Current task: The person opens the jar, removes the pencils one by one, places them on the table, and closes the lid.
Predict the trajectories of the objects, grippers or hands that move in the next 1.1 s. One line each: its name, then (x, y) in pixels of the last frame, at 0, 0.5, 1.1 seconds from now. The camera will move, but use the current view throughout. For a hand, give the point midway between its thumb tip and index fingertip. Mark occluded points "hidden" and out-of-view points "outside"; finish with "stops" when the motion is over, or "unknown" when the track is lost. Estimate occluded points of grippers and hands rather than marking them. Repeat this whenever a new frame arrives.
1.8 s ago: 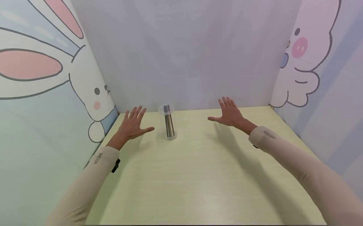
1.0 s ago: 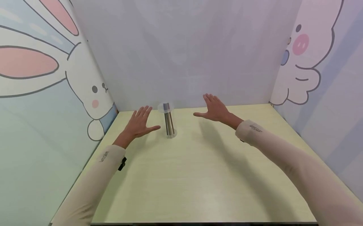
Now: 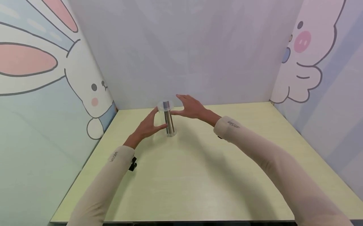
right hand: (173, 104) (164, 105) (163, 106)

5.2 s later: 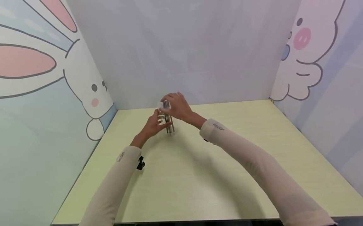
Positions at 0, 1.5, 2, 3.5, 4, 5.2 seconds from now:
clear plastic jar lid: (166, 104) (166, 101) (180, 101) (184, 130) stops
right hand: (160, 105) (164, 100) (178, 100) (182, 132) (180, 121) (168, 99)

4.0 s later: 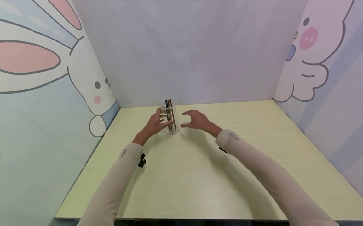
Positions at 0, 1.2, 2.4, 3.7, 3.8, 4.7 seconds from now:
red striped pencil: (173, 116) (173, 116) (173, 116) (170, 102) (170, 99) (182, 88)
right hand: (182, 121) (171, 98) (168, 102) (166, 83) (166, 79) (182, 62)

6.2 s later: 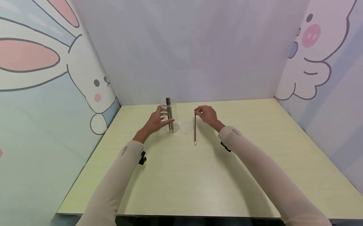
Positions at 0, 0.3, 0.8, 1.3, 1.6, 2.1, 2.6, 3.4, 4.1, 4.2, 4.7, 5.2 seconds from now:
right hand: (195, 112) (194, 115) (193, 118) (193, 118) (193, 119) (193, 119) (193, 120) (193, 116) (187, 102) (185, 100) (174, 94) (167, 97)

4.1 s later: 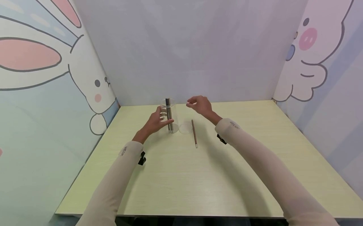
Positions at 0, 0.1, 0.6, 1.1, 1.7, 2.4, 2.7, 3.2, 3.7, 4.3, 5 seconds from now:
tan wooden pencil: hidden hidden hidden (170, 116) (170, 116) (170, 116) (171, 116) (170, 116) (170, 114) (171, 105) (173, 93)
right hand: (187, 103) (185, 101) (175, 95) (168, 98) (166, 100) (165, 102) (166, 102) (166, 102) (166, 98) (167, 87) (173, 71)

